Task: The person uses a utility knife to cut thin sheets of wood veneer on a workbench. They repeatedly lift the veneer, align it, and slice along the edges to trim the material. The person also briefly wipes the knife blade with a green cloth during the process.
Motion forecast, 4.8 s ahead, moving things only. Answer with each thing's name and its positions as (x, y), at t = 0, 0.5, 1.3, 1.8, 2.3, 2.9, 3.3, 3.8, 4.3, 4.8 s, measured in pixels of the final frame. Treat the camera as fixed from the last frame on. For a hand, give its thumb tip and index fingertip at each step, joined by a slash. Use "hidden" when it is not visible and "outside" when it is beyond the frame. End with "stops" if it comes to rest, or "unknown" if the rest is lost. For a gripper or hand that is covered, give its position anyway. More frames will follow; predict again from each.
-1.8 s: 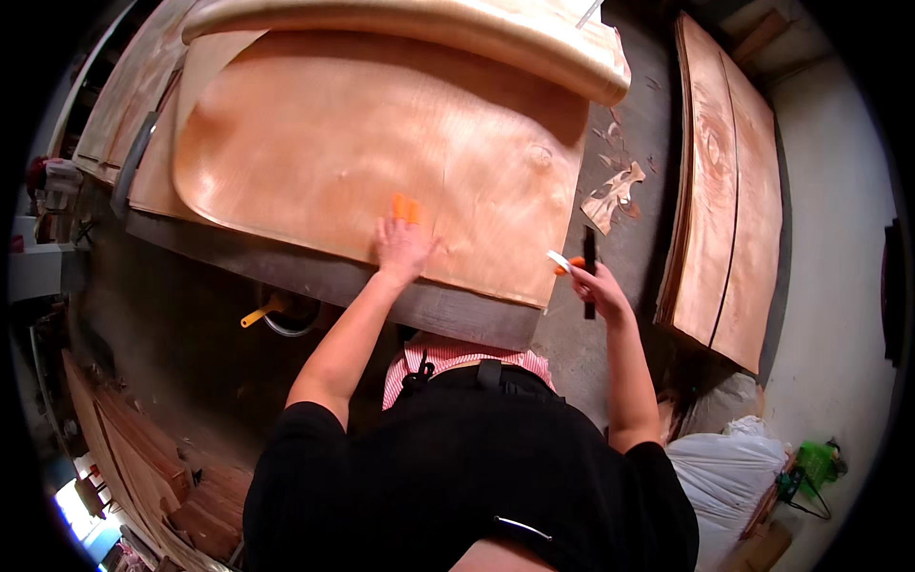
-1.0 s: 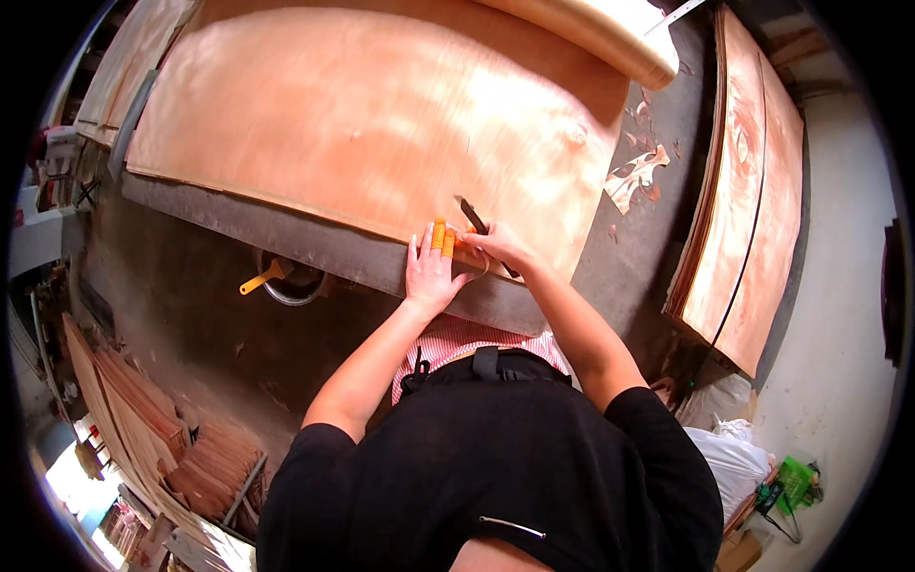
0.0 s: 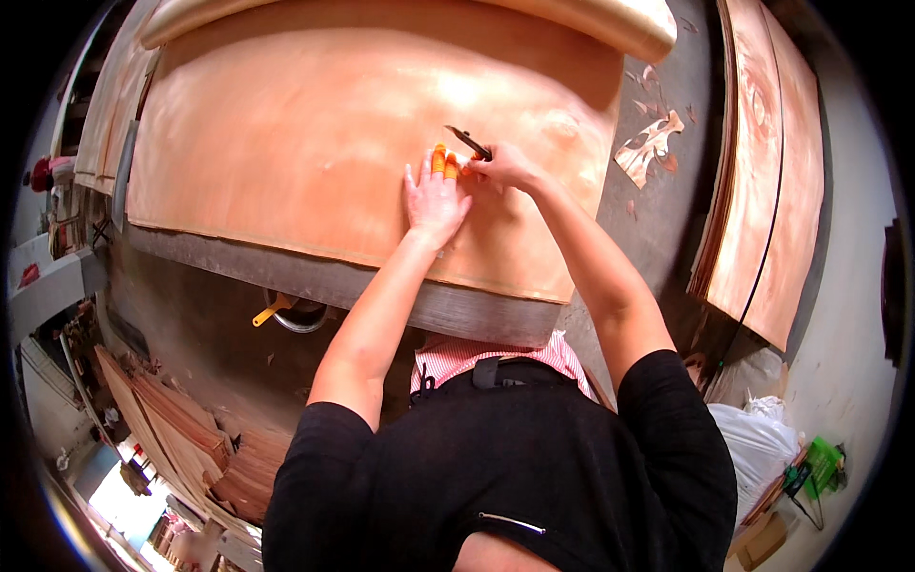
black utility knife: (479, 150) (599, 235) (580, 288) (633, 270) (556, 270) (449, 315) (425, 354) (368, 330) (194, 212) (198, 202)
short white tape strip: (462, 163) (577, 239) (569, 292) (608, 261) (524, 270) (417, 316) (384, 363) (335, 331) (158, 228) (161, 219)
left hand: (468, 198)/(448, 159) (482, 224)/(467, 183) (539, 325)/(554, 287) (555, 311)/(562, 273) (383, 251)/(351, 225) (300, 295)/(270, 281) (317, 378)/(303, 359) (266, 334)/(263, 317) (178, 229)/(161, 215) (195, 237)/(180, 212)
right hand: (470, 166)/(475, 170) (582, 244)/(579, 247) (573, 297)/(574, 297) (617, 268)/(610, 261) (541, 273)/(533, 271) (435, 314)/(437, 320) (410, 349)/(410, 353) (355, 327)/(356, 329) (187, 219)/(192, 220) (191, 213)/(197, 214)

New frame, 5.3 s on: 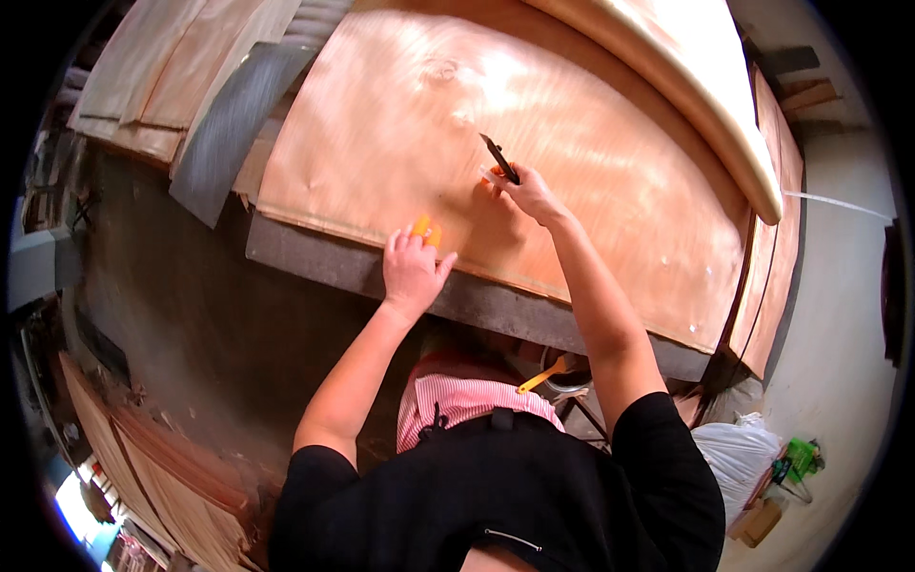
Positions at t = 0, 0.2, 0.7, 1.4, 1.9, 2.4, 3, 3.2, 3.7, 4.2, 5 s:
black utility knife: (508, 169) (496, 148) (551, 201) (557, 439) hidden hidden (739, 350) (772, 273) (765, 182) (776, 229) (778, 235)
short white tape strip: (488, 176) (475, 154) (477, 157) hidden hidden hidden (486, 158) stops
large thin wood veneer sheet: (672, 50) (672, 50) (672, 50) (672, 50) (672, 50) (672, 50) (672, 50) (672, 50) (672, 50) (726, 87) (736, 139)
left hand: (452, 264)/(432, 223) (457, 194)/(431, 152) (495, 207)/(475, 168) (537, 436)/(535, 421) (603, 439)/(603, 425) (697, 393)/(696, 384) (719, 323)/(715, 318) (728, 295)/(724, 286) (707, 349)/(699, 342) (719, 337)/(711, 328) (712, 346)/(705, 338)
right hand: (492, 179)/(491, 179) (483, 155)/(484, 151) (537, 202)/(533, 201) (549, 446)/(547, 438) (563, 460)/(560, 457) (613, 449)/(612, 445) (739, 342)/(736, 338) (771, 266)/(769, 262) (766, 175)/(765, 166) (776, 225)/(771, 217) (778, 228)/(772, 220)

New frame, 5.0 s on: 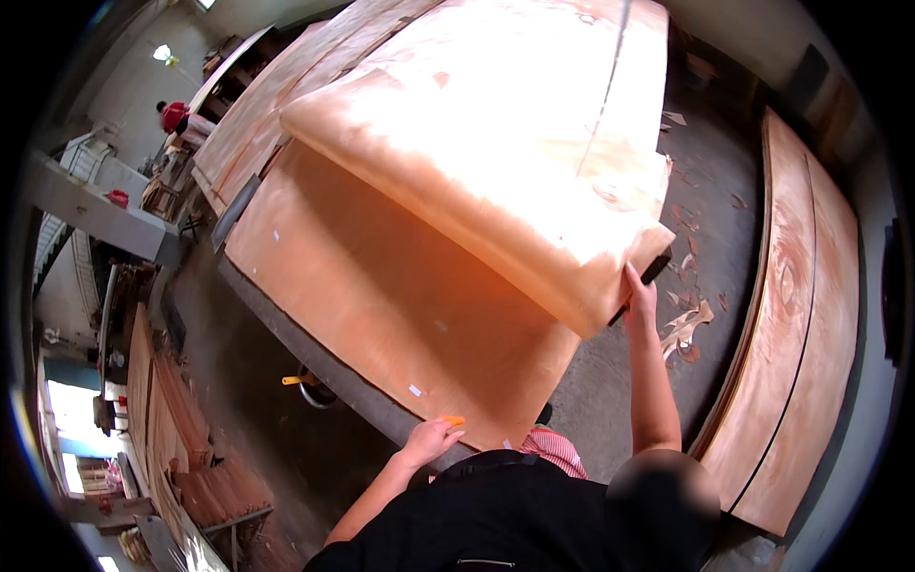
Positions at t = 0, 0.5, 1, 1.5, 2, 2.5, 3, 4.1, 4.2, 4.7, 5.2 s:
black utility knife: (645, 279) (583, 414) (614, 155) (641, 104) (658, 165) (689, 211) (543, 306) (574, 453) (575, 446) (544, 455) (530, 478)
white perforated tape strip: (592, 136) (592, 136) (592, 136) (592, 136) (600, 221) (637, 217) (491, 327) (531, 480) (530, 477) (515, 473) (500, 486)
large thin wood veneer sheet: (479, 164) (430, 230) (449, 276) (389, 255) (400, 260) stops
left hand: (462, 434)/(461, 422) (475, 441)/(475, 428) (469, 458)/(464, 447) (460, 462)/(455, 452) (459, 458)/(453, 450) (459, 453)/(454, 441) (510, 267)/(493, 213) (444, 419)/(425, 389) (443, 418)/(425, 389) (442, 421)/(426, 392) (440, 423)/(431, 396)
right hand: (629, 264)/(627, 258) (577, 407)/(570, 392) (612, 108)/(599, 85) (634, 63)/(626, 50) (667, 108)/(650, 88) (685, 157)/(673, 142) (535, 275)/(530, 280) (582, 464)/(573, 468) (587, 458)/(583, 467) (562, 459)/(543, 444) (553, 467)/(532, 456)

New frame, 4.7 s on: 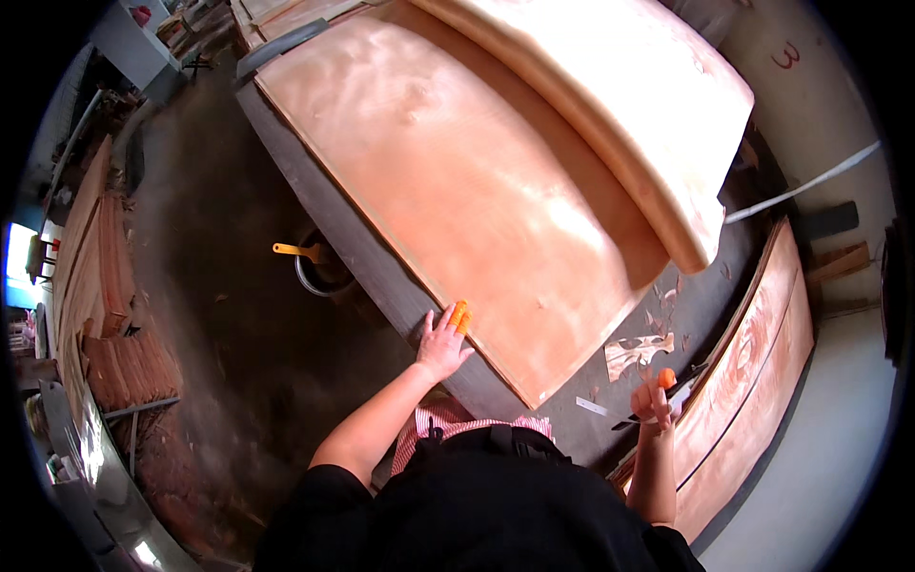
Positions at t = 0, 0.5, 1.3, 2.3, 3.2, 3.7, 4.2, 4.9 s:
black utility knife: (658, 400) (645, 421) (538, 320) (398, 192) (428, 186) (463, 161) (441, 386) (339, 339)
white perforated tape strip: (622, 416) (609, 429) (514, 346) (383, 207) (407, 200) (441, 158) (433, 358) (323, 316)
left hand: (472, 351)/(467, 313) (469, 352)/(469, 319) (368, 222)/(346, 197) (361, 189)/(367, 179) (387, 179)/(391, 174) (389, 177)/(392, 174) (282, 252)/(279, 233) (275, 273)/(286, 262)
right hand: (672, 406)/(663, 389) (668, 412)/(663, 397) (538, 314)/(535, 326) (377, 187)/(380, 196) (406, 180)/(408, 188) (449, 170)/(449, 179) (436, 366)/(428, 363) (330, 320)/(331, 321)

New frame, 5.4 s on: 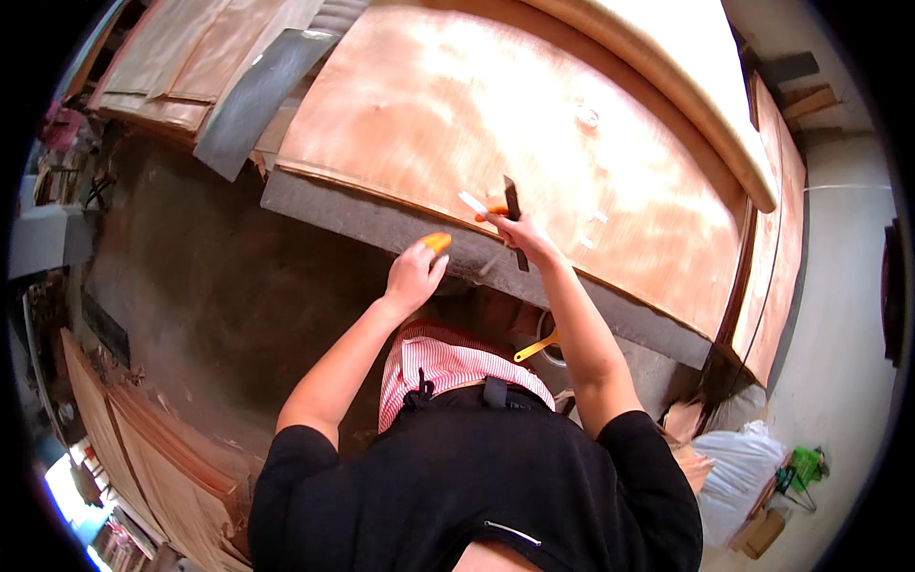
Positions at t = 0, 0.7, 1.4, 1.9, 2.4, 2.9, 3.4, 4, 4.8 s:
black utility knife: (516, 222) (533, 168) (556, 154) (587, 317) (571, 392) (569, 484) (611, 466) (692, 438) (720, 435)
white perforated tape strip: (478, 207) (502, 171) (533, 154) (573, 291) (559, 375) (578, 467) (623, 452) (697, 425) (726, 424)
left hand: (449, 261)/(446, 245) (477, 248)/(470, 205) (494, 196)/(483, 158) (443, 209)/(441, 182) (489, 366)/(496, 349) (547, 426)/(551, 411) (622, 406)/(623, 399) (701, 367)/(701, 362) (735, 369)/(732, 363)
right hand: (491, 222)/(488, 227) (514, 179)/(513, 187) (546, 156)/(551, 163) (576, 300)/(567, 303) (561, 385)/(553, 386) (573, 472)/(566, 469) (619, 459)/(612, 457) (696, 429)/(690, 431) (725, 428)/(722, 426)

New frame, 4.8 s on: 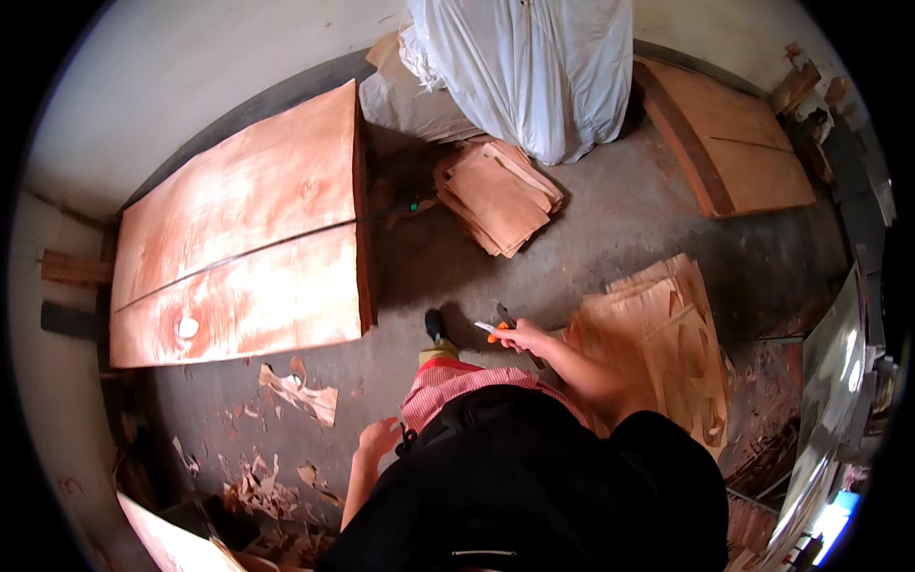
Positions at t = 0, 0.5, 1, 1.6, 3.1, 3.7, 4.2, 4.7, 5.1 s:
black utility knife: (515, 330) (542, 228) (530, 138) (533, 85) (490, 80) stops
white perforated tape strip: (486, 327) (524, 208) (512, 126) (518, 75) hidden hidden hidden hidden hidden
left hand: (402, 428)/(396, 419) (378, 220)/(373, 221) (408, 95)/(412, 100) outside outside outside outside outside outside
right hand: (495, 331)/(495, 339) (530, 212)/(524, 220) (516, 129)/(510, 134) (523, 78)/(519, 82) (493, 72)/(487, 75) stops

